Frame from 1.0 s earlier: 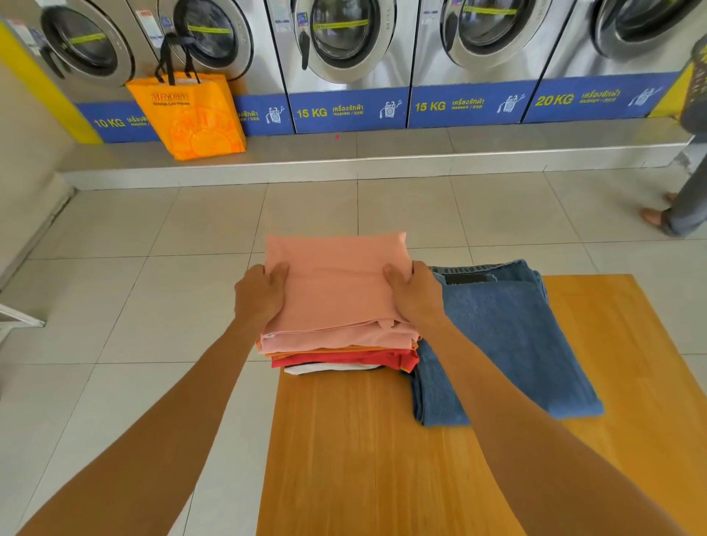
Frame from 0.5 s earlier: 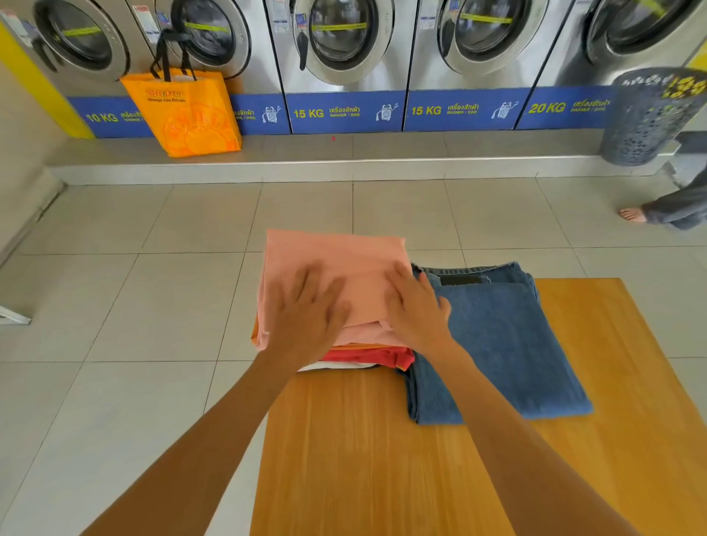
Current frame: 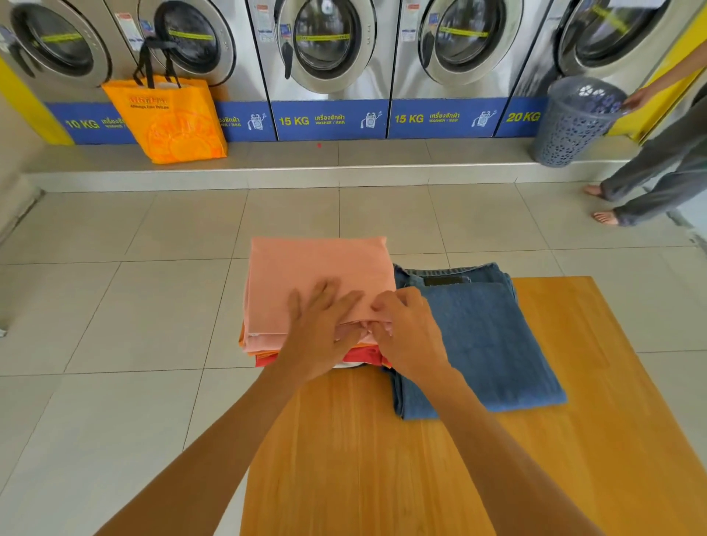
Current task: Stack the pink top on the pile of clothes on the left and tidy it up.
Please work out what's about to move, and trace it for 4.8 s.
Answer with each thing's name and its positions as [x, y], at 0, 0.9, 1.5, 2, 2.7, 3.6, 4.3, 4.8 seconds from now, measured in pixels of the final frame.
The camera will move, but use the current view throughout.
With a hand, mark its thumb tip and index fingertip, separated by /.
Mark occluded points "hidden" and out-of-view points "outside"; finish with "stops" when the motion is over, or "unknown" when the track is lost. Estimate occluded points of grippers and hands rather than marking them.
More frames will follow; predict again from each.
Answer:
left hand: [362, 324]/[360, 292] [364, 329]/[373, 296] [371, 335]/[372, 300] [286, 277]/[270, 258] [275, 280]/[259, 266] [246, 257]/[252, 267] [260, 316]/[248, 347] [305, 265]/[308, 253]
right hand: [373, 320]/[377, 308] [374, 236]/[379, 251] [408, 252]/[405, 254] [335, 275]/[352, 251] [365, 275]/[378, 254] [291, 282]/[295, 258] [279, 286]/[290, 262] [296, 296]/[303, 258]

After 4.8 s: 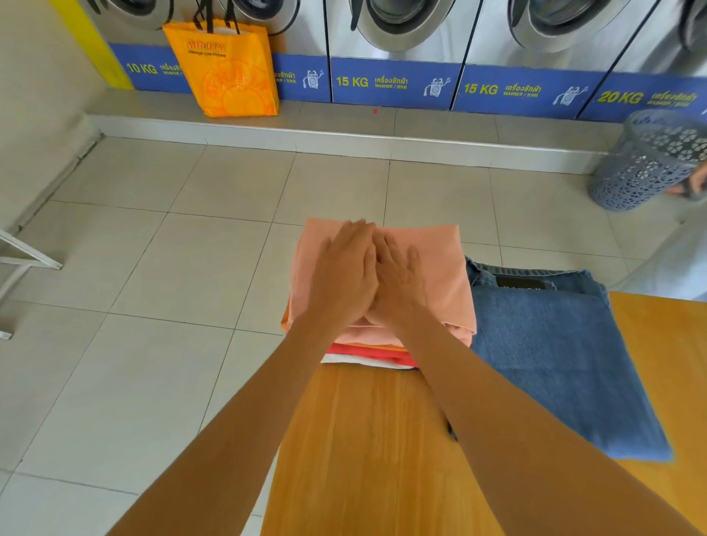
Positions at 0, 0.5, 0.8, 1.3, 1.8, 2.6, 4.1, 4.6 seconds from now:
left hand: [367, 244]/[370, 230] [405, 263]/[400, 236] [424, 277]/[406, 243] [421, 277]/[405, 242] [420, 276]/[405, 240] [421, 276]/[405, 241] [346, 254]/[332, 227] [343, 257]/[319, 233]
right hand: [349, 278]/[361, 235] [456, 236]/[458, 262] [451, 228]/[461, 246] [438, 328]/[463, 298] [461, 329]/[467, 333] [472, 325]/[467, 308] [404, 263]/[418, 239] [418, 267]/[441, 240]

